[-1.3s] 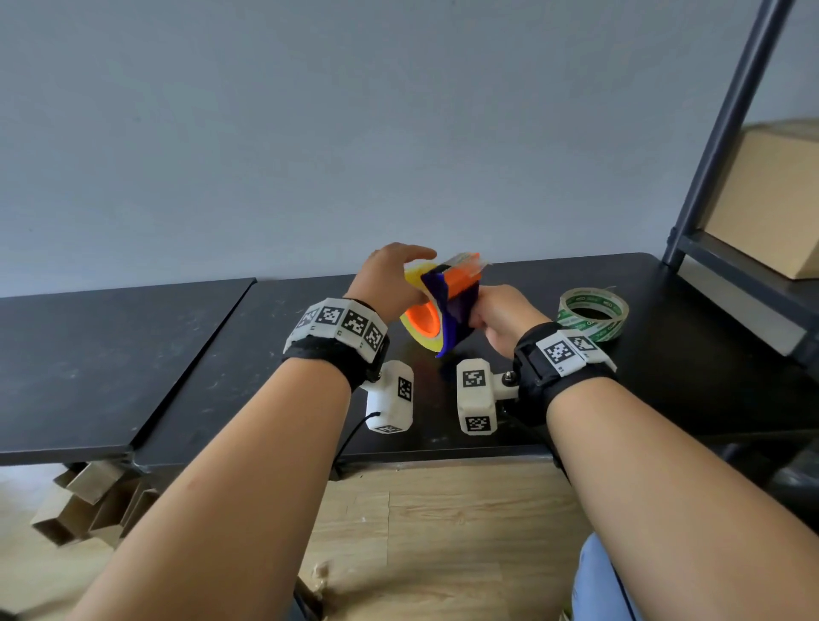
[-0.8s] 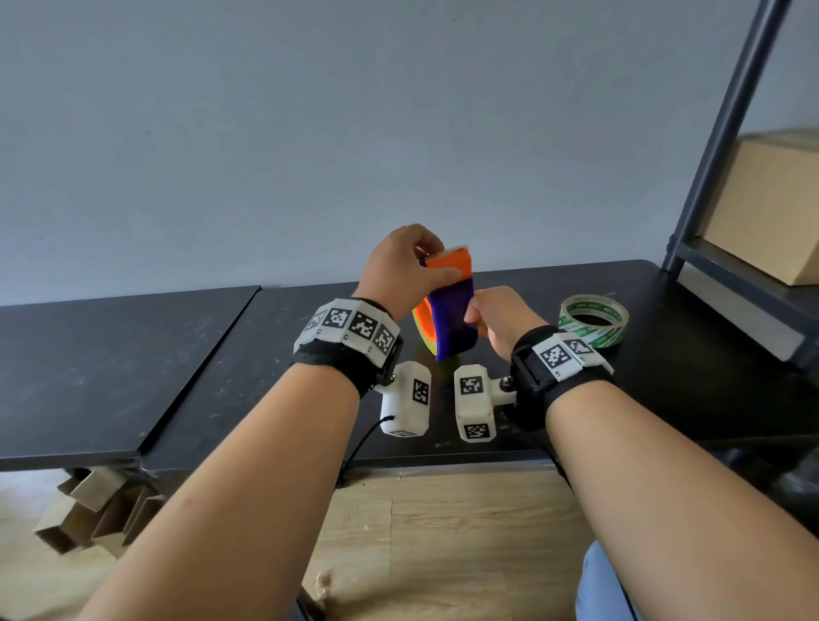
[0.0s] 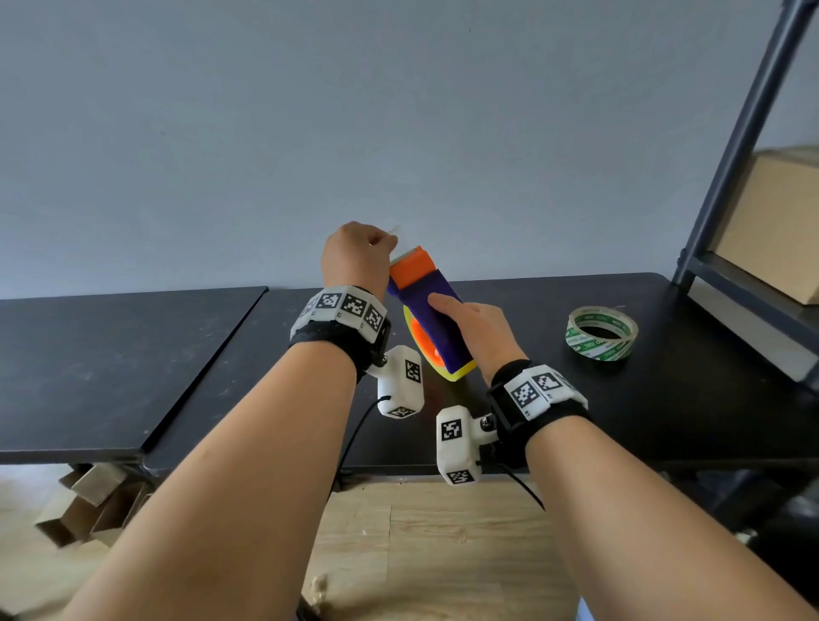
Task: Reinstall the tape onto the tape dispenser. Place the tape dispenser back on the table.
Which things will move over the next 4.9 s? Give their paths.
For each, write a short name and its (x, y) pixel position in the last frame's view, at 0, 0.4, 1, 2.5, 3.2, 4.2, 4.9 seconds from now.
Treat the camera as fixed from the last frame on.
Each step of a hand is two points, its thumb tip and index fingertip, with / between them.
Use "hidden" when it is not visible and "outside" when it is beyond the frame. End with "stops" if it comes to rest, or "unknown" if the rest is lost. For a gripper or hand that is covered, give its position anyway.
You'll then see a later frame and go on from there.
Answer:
orange and blue tape dispenser with yellow tape roll: (431, 314) (432, 312) (434, 317) (446, 306) (425, 308) (451, 323) (451, 323)
small piece of clear tape: (394, 236) (397, 235) (408, 253) (386, 232) (358, 285) (433, 291) (556, 313)
left hand: (388, 229)/(389, 243) (391, 227)/(391, 239) (404, 251)/(404, 263) (383, 225)/(383, 234) (354, 275)/(355, 297) (419, 268)/(443, 314) (502, 300)/(505, 311)
right hand: (429, 298)/(438, 324) (428, 293)/(437, 323) (427, 290)/(434, 321) (443, 282)/(466, 318) (434, 325)/(438, 322) (441, 290)/(440, 294) (571, 308)/(567, 330)

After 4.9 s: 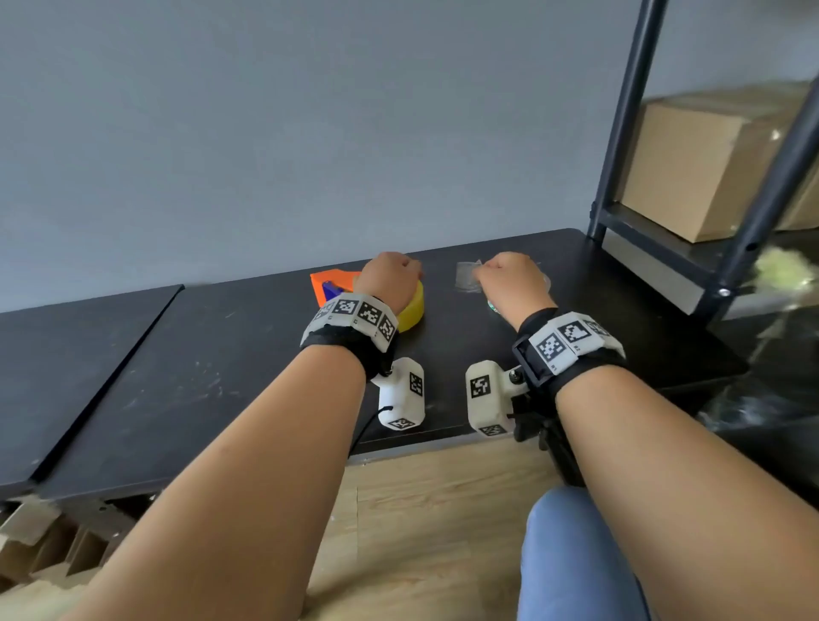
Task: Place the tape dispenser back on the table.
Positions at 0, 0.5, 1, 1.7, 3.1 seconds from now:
orange and blue tape dispenser with yellow tape roll: (365, 297) (365, 297) (365, 297) (357, 292) (329, 292)
green and white tape roll: (512, 291) (512, 291) (514, 289) (480, 290) (408, 289)
small piece of clear tape: (468, 277) (501, 289) hidden hidden hidden
left hand: (413, 270)/(421, 281) (466, 290)/(497, 288) (471, 289)/(501, 287) (398, 296)/(396, 299) (335, 310)/(352, 296)
right hand: (482, 270)/(481, 292) (515, 283)/(524, 285) (504, 286)/(529, 279) (492, 292)/(497, 292) (420, 287)/(416, 292)

